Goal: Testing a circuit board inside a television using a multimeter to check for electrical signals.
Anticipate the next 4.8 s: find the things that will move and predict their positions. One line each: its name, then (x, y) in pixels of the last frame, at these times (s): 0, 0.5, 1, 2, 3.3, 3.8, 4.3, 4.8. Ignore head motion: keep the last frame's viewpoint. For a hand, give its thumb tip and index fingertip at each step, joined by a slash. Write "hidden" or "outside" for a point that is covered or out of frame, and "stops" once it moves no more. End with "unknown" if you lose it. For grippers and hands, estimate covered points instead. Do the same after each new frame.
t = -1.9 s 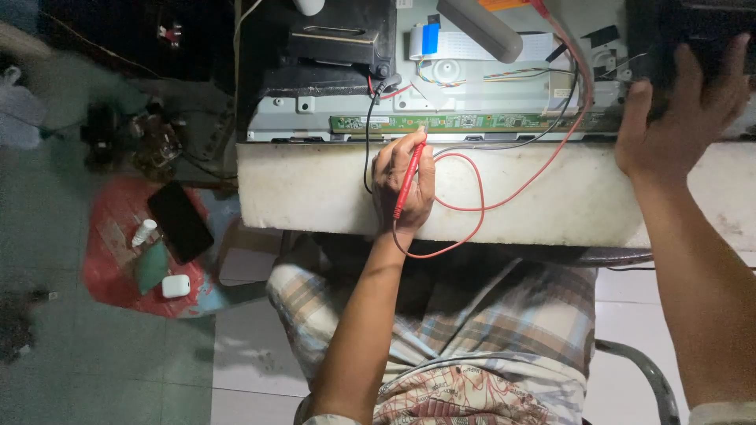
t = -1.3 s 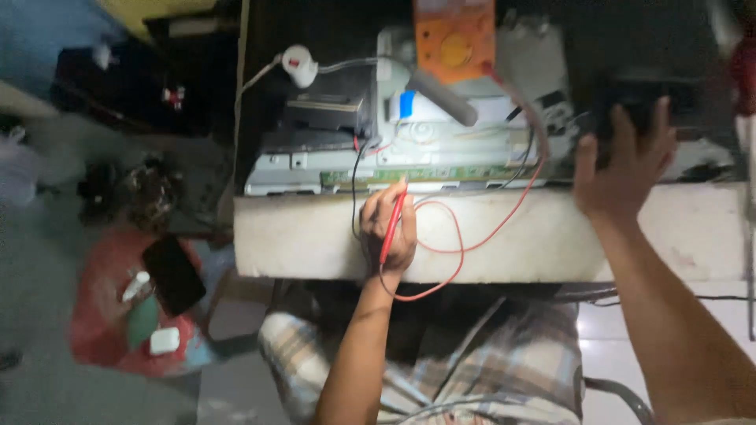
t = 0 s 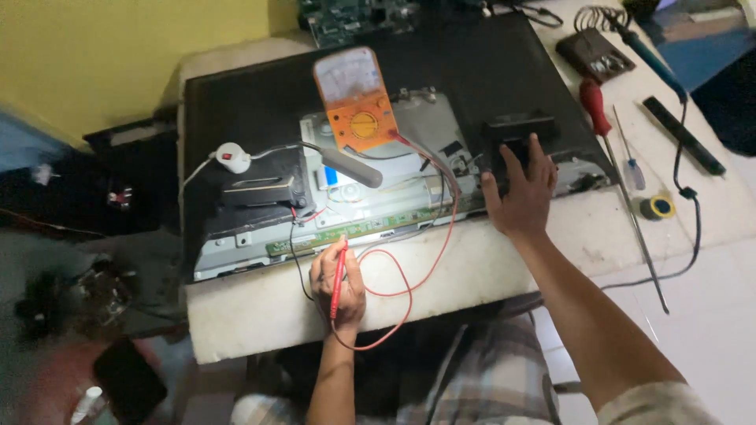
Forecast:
left hand: (348, 251)/(345, 243) (345, 252)/(340, 242) (344, 251)/(340, 245) (346, 252)/(342, 245) (347, 254)/(342, 244) (330, 263)/(327, 256) stops

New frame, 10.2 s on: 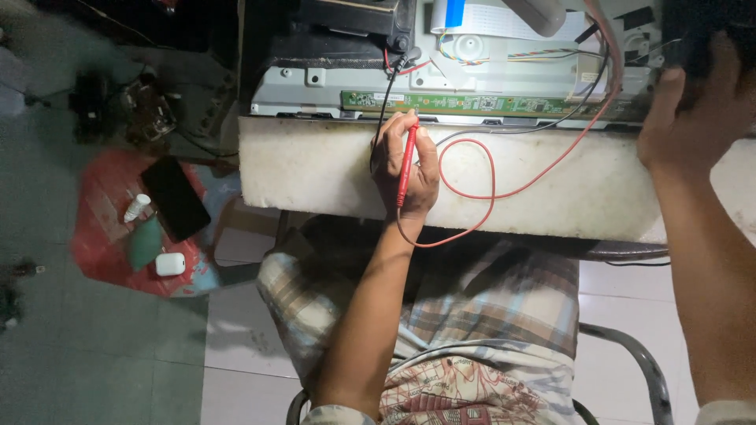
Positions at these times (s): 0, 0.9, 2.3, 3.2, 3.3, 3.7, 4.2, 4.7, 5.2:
right hand: (671, 70)/(720, 35) (669, 73)/(720, 34) (672, 71)/(720, 33) (671, 70)/(720, 34) (671, 72)/(718, 36) (669, 70)/(721, 36) (518, 92)/(538, 47) (507, 94)/(520, 58) (507, 95)/(519, 58)

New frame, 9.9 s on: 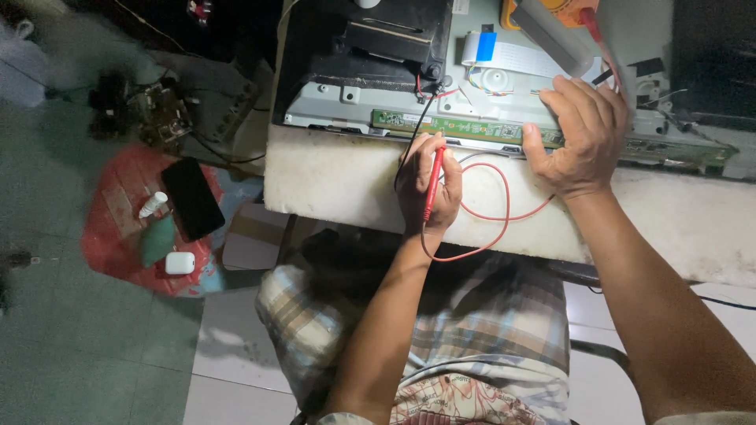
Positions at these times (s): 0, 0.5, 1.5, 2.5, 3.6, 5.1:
red multimeter probe: (433, 184) (433, 185) (432, 185) (441, 190) (447, 195) (383, 174)
black multimeter probe: (435, 93) (435, 93) (435, 93) (435, 93) (435, 93) (497, 154)
gooseneck LED lamp: (552, 39) (552, 39) (470, 41) (572, 1) hidden (421, 35)
left hand: (444, 154)/(443, 143) (444, 154)/(444, 143) (440, 155)/(438, 142) (444, 159)/(443, 155) (449, 159)/(453, 148) (394, 142)/(389, 132)
right hand: (530, 125)/(543, 95) (531, 123)/(543, 94) (457, 5)/outside outside unknown

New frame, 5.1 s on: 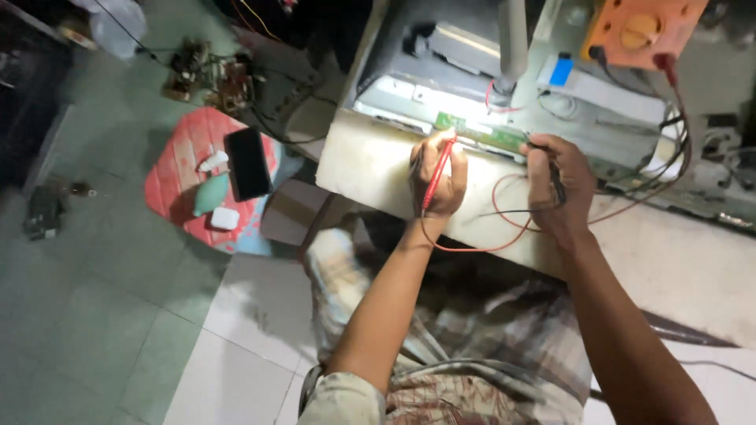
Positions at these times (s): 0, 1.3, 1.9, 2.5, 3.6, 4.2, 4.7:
red multimeter probe: (437, 174) (436, 180) (430, 174) (395, 145) (419, 169) (453, 179) (454, 181)
black multimeter probe: (553, 175) (521, 175) (524, 175) (527, 176) (523, 173) (527, 169) (527, 168)
left hand: (454, 146)/(452, 136) (455, 153)/(451, 142) (448, 146)/(443, 135) (408, 114)/(406, 100) (439, 144)/(439, 135) (484, 164)/(481, 148) (486, 164)/(487, 145)
right hand: (535, 149)/(533, 139) (509, 159)/(513, 156) (514, 157)/(518, 156) (514, 158)/(518, 155) (507, 158)/(510, 155) (510, 152)/(510, 148) (509, 151)/(509, 146)

